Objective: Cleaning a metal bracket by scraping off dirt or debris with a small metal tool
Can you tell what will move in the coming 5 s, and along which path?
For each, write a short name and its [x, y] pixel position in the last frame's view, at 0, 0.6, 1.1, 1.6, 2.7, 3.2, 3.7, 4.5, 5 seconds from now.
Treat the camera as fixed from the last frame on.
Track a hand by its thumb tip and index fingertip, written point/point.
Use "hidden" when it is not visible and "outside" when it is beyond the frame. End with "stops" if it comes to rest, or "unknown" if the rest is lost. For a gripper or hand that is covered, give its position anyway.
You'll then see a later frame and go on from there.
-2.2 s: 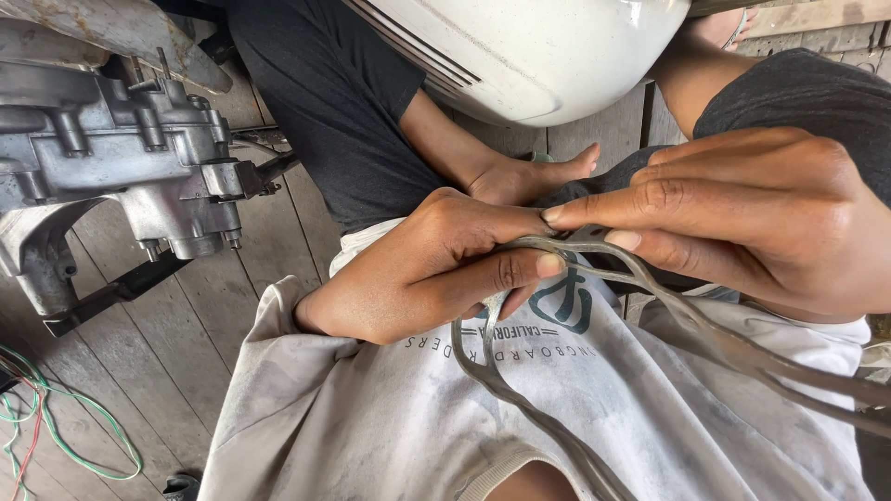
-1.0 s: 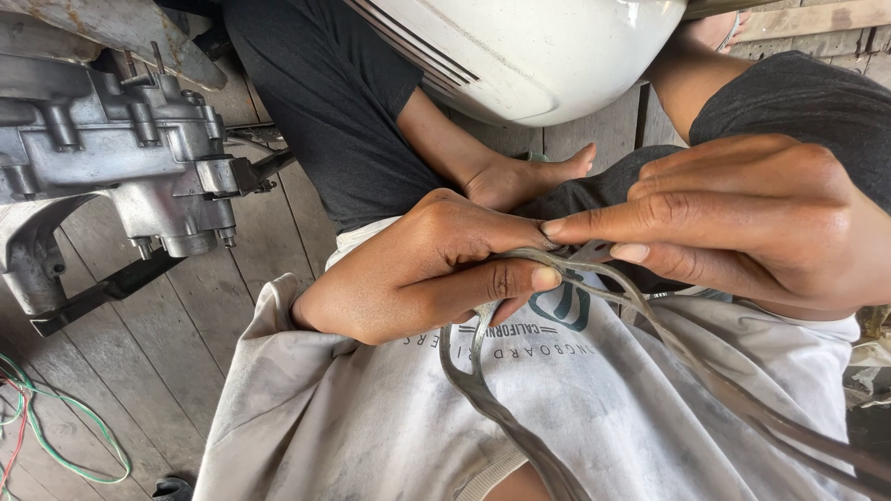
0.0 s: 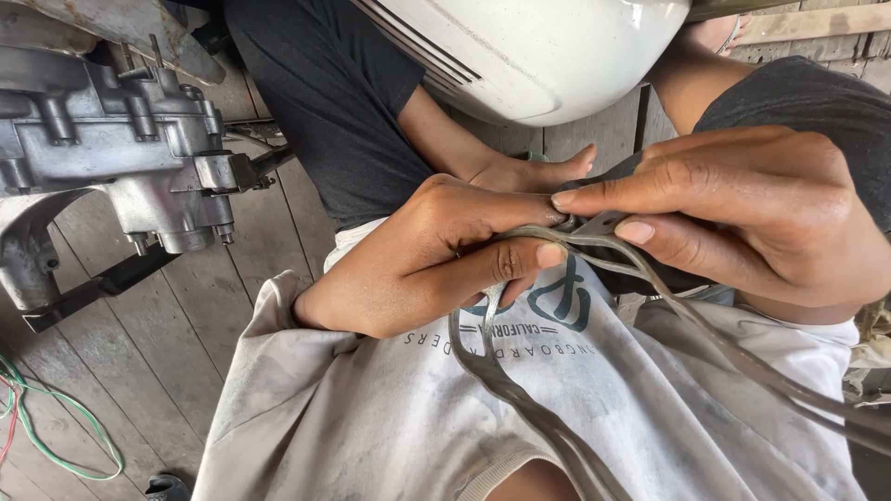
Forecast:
curved slotted metal bracket: [592, 248] [592, 235] [586, 225] [581, 226] [594, 227] [595, 226] [600, 235] [605, 251] [598, 377]
thin metal scraper blade: [601, 224] [638, 191] [613, 202] [607, 200] [607, 208] [603, 212] [600, 213] [614, 223] [704, 133]
left hand: [555, 255]/[527, 293] [551, 249]/[571, 250] [547, 245]/[559, 257] [552, 246]/[556, 259] [553, 253]/[586, 218] [562, 249]/[580, 234] [580, 260]/[572, 270] [573, 271]/[571, 282] [578, 277]/[625, 247]
right hand: [622, 238]/[580, 204] [650, 200]/[624, 154] [633, 217]/[590, 179] [621, 213]/[585, 183] [637, 218]/[584, 182] [645, 242]/[579, 188] [631, 231]/[582, 192] [648, 229]/[594, 206] [733, 138]/[675, 119]

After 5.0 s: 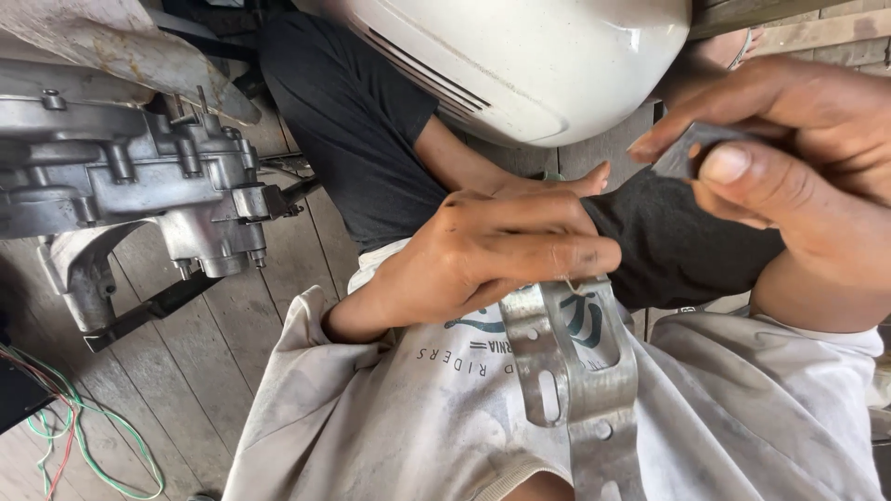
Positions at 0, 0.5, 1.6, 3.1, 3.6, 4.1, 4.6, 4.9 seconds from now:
curved slotted metal bracket: [592, 383] [581, 408] [590, 391] [612, 381] [617, 380] [609, 387] [603, 379] [590, 380]
thin metal scraper blade: [692, 147] [684, 158] [603, 293] hidden hidden [641, 261] [630, 251] [626, 250]
left hand: [574, 286]/[614, 257] [583, 307]/[610, 286] [572, 246]/[598, 256] [564, 282]/[607, 264] [575, 278]/[611, 259] [565, 294]/[604, 272] [557, 280]/[593, 261] [539, 280]/[586, 263]
right hand: [719, 152]/[665, 135] [708, 164]/[655, 144] [627, 304]/[608, 271] unknown

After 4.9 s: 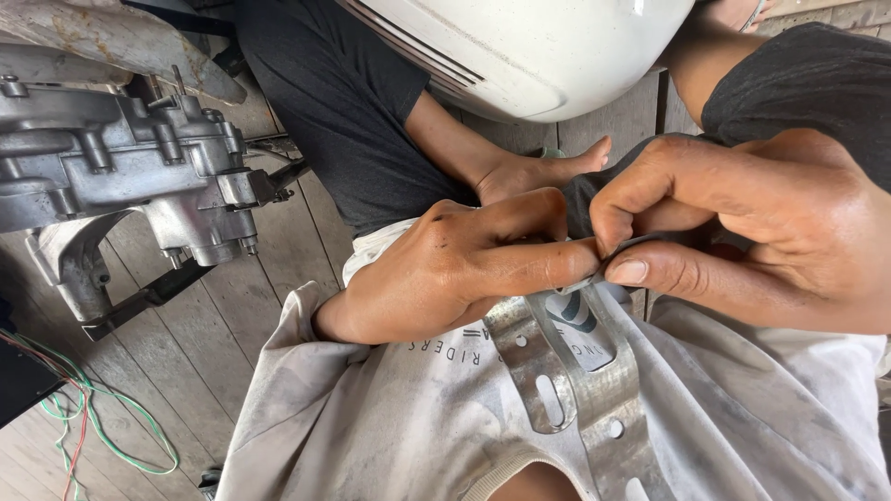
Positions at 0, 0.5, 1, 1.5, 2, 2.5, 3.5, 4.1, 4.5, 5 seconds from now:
curved slotted metal bracket: [596, 381] [604, 370] [596, 382] [597, 381] [602, 381] [603, 379] [608, 373] [612, 359] [610, 366] [595, 386]

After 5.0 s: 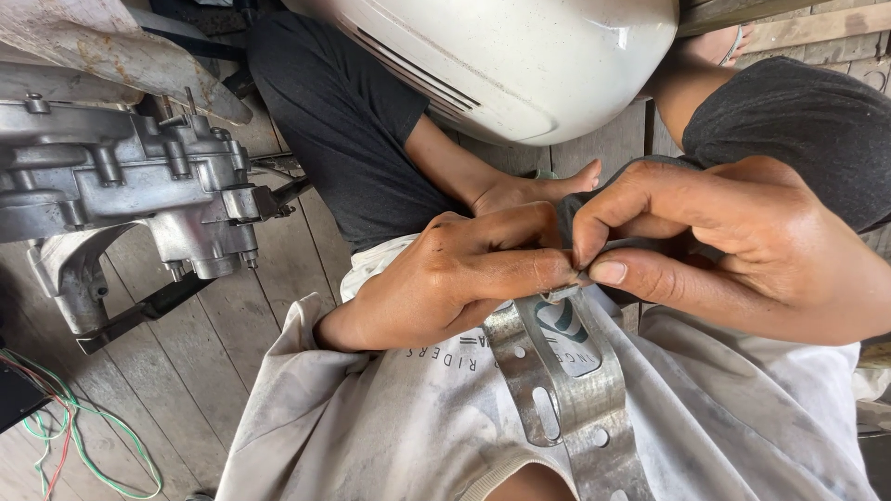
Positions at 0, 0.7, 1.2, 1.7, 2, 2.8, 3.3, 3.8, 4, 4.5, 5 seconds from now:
curved slotted metal bracket: [583, 385] [602, 377] [608, 357] [616, 333] [587, 334] [584, 371] [593, 387] [605, 394] [607, 401] [604, 410] [604, 409]
thin metal scraper blade: [621, 245] [622, 251] [634, 244] [637, 230] [681, 194] [784, 170] [714, 182] [744, 147] [742, 158] [728, 176] [721, 180]
left hand: [540, 282]/[577, 273] [553, 274]/[569, 275] [540, 262]/[586, 257] [540, 255]/[591, 249] [525, 252]/[596, 240] [524, 277]/[619, 249] [534, 281]/[628, 256] [549, 287]/[629, 284] [566, 298]/[633, 296] [570, 303]/[628, 307] [566, 307]/[628, 309]
right hand: [611, 276]/[592, 254] [608, 278]/[600, 248] [606, 278]/[604, 249] [611, 257]/[610, 235] [687, 208]/[668, 172] [771, 160]/[881, 15] [693, 218]/[767, 77] [681, 227]/[733, 119] [676, 238]/[728, 146] [673, 252]/[716, 166] [663, 261]/[703, 169]

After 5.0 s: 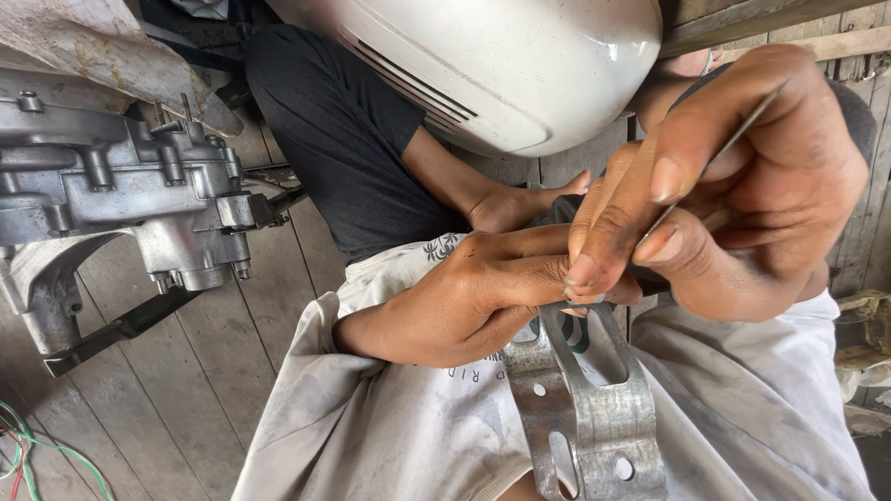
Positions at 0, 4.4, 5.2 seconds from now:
curved slotted metal bracket: [601, 401] [462, 261] [532, 381]
left hand: [559, 303]/[621, 300] [475, 212]/[492, 184] [545, 280]/[573, 261]

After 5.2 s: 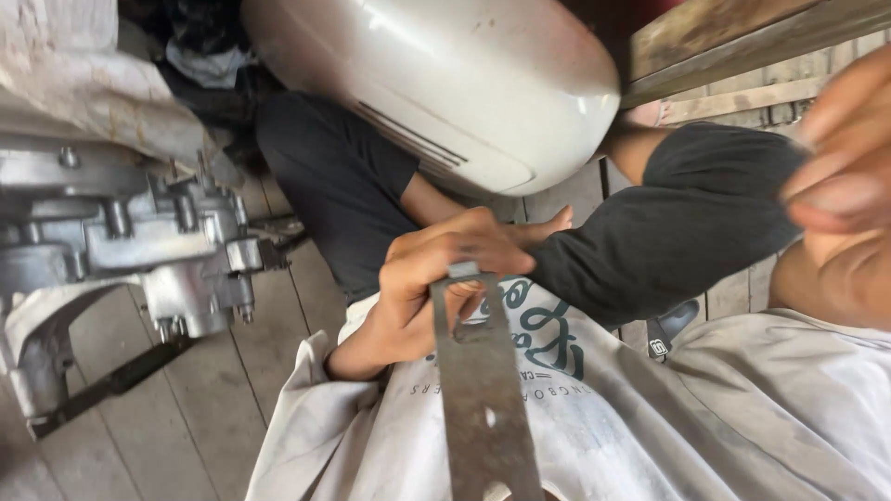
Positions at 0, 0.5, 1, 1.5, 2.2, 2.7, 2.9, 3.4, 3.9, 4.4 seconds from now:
curved slotted metal bracket: [483, 383] [539, 399] [547, 396] [549, 377] [571, 394] [567, 379] [564, 394] [571, 385] [558, 393] [571, 377]
thin metal scraper blade: hidden [683, 251] [659, 331] [627, 297] [617, 295] [610, 272] [619, 288] [613, 276] [620, 299] [601, 307]
left hand: [487, 286]/[517, 267] [527, 283]/[552, 279] [510, 283]/[552, 274] [493, 276]/[542, 260] [520, 286]/[540, 256] [507, 277]/[531, 249] [509, 279]/[535, 261] [511, 279]/[534, 253] [502, 273]/[515, 256] [506, 267]/[511, 244]
right hand: [808, 259]/[801, 219] [757, 226]/[720, 206] [716, 305]/[628, 320] [668, 327]/[642, 267] [614, 303]/[630, 304] [630, 301]/[625, 244] [626, 301]/[636, 270] [625, 300]/[628, 263] [634, 324]/[634, 306] [611, 327]/[605, 338]

